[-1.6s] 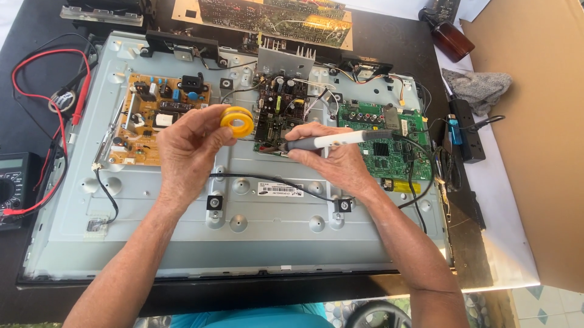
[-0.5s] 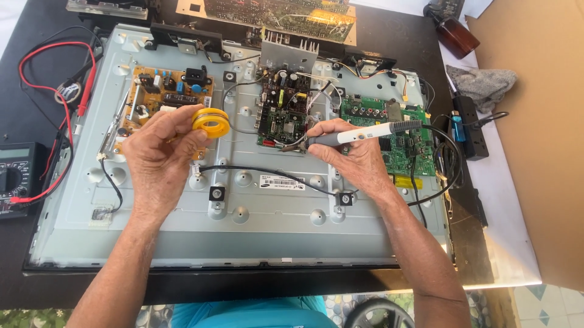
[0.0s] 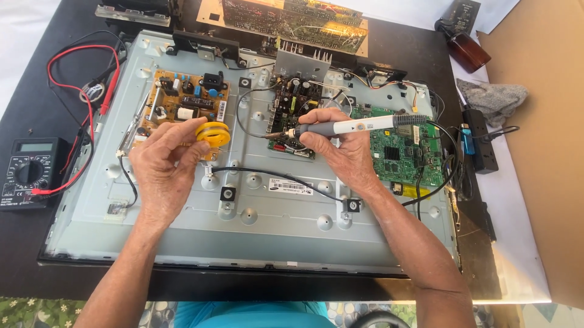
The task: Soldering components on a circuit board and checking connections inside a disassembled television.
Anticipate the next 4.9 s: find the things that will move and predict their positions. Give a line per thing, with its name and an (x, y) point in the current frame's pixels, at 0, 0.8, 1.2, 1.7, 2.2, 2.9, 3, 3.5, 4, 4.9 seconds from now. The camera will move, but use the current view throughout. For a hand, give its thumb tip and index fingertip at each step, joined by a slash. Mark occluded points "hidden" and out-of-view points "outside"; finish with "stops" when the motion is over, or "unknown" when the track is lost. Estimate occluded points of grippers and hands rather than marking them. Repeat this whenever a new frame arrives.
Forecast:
yellow solder wire spool: (214, 135) (281, 119) (291, 122) (294, 123) (293, 121) (293, 120) (292, 121) (292, 121) (295, 122) (298, 125)
white and grey soldering iron: (352, 126) (382, 117) (369, 123) (357, 127) (357, 127) (357, 127) (357, 127) (356, 127) (356, 126) (352, 130)
left hand: (205, 141)/(202, 117) (274, 120)/(281, 101) (286, 122)/(295, 108) (287, 125)/(294, 112) (284, 123)/(293, 111) (283, 122)/(293, 110) (283, 121)/(293, 109) (283, 122)/(293, 110) (285, 125)/(294, 112) (289, 128)/(299, 113)
right hand: (299, 134)/(302, 119) (335, 112)/(337, 113) (324, 118)/(328, 120) (315, 123)/(319, 120) (313, 123)/(318, 120) (314, 124)/(318, 121) (314, 124)/(318, 120) (315, 123)/(319, 120) (315, 123)/(319, 119) (317, 128)/(322, 123)

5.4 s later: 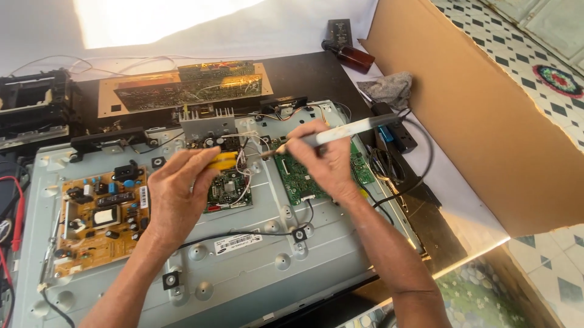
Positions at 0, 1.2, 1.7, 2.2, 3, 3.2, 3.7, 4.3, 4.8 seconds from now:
yellow solder wire spool: (224, 160) (305, 140) (306, 142) stops
white and grey soldering iron: (330, 135) (363, 137) (360, 138) (360, 139) stops
left hand: (217, 166)/(221, 150) (300, 144)/(303, 132) (301, 147)/(305, 135) stops
right hand: (285, 139)/(285, 138) (330, 133)/(331, 136) (327, 136)/(329, 138) (328, 137)/(330, 138) stops

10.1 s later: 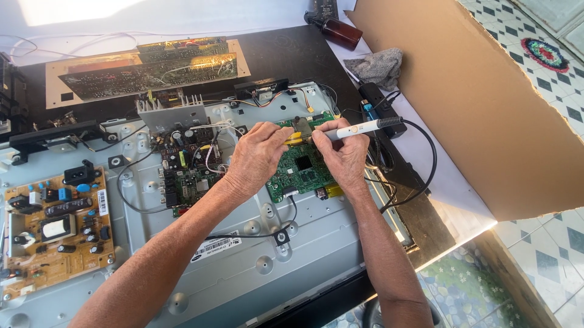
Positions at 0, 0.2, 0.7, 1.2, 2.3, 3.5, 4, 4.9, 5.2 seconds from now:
yellow solder wire spool: (294, 138) (294, 138) (293, 137) (292, 137) (293, 138) (292, 138) (293, 138) (284, 135) (282, 135)
left hand: (288, 145)/(292, 131) (288, 144)/(293, 130) (287, 145)/(291, 131) (287, 145)/(290, 130) (288, 145)/(291, 131) (288, 145)/(291, 131) (287, 145)/(291, 130) (277, 140)/(282, 127) (273, 141)/(280, 127)

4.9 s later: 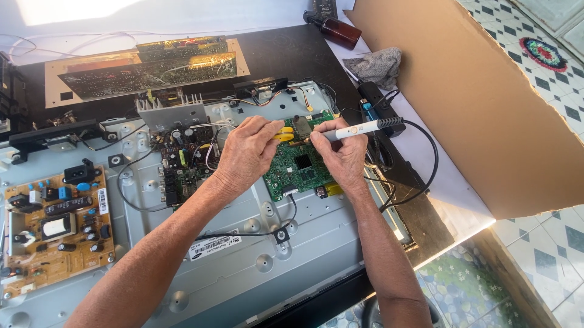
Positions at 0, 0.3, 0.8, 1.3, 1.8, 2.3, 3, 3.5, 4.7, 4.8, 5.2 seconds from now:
yellow solder wire spool: (284, 134) (282, 134) (282, 135) (283, 136) (283, 136) (282, 137) (284, 138) (284, 139) (271, 115) (249, 105) (129, 144)
left hand: (277, 139)/(282, 126) (273, 140)/(280, 126) (273, 140)/(281, 126) (274, 140)/(281, 127) (275, 140)/(281, 128) (275, 141)/(281, 129) (277, 143)/(282, 131) (277, 143)/(282, 131) (266, 121)/(270, 105) (243, 112)/(243, 95) (122, 151)/(115, 129)
right hand: (313, 129)/(316, 131) (309, 131)/(312, 132) (307, 133)/(309, 133) (307, 134)/(310, 133) (307, 134)/(309, 133) (306, 134)/(309, 134) (306, 131)/(309, 132) (305, 133)/(309, 133) (304, 138)/(307, 136) (301, 140)/(306, 138) (289, 136)/(289, 132)

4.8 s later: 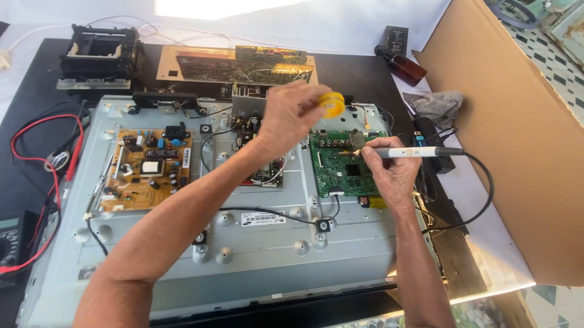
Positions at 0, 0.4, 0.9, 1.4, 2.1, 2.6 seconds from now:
yellow solder wire spool: (330, 105) (237, 111) (159, 149) (109, 169) outside (67, 156)
white and grey soldering iron: (404, 152) (414, 140) (330, 128) (260, 122) (362, 139) (436, 171)
left hand: (323, 109)/(329, 95) (231, 115)/(233, 97) (157, 157)/(148, 139) (109, 179)/(91, 159) outside (45, 158)/(72, 149)
right hand: (363, 145)/(367, 145) (365, 132)/(364, 130) (278, 126)/(282, 119) (209, 132)/(212, 126) (343, 144)/(340, 132) (427, 185)/(431, 170)

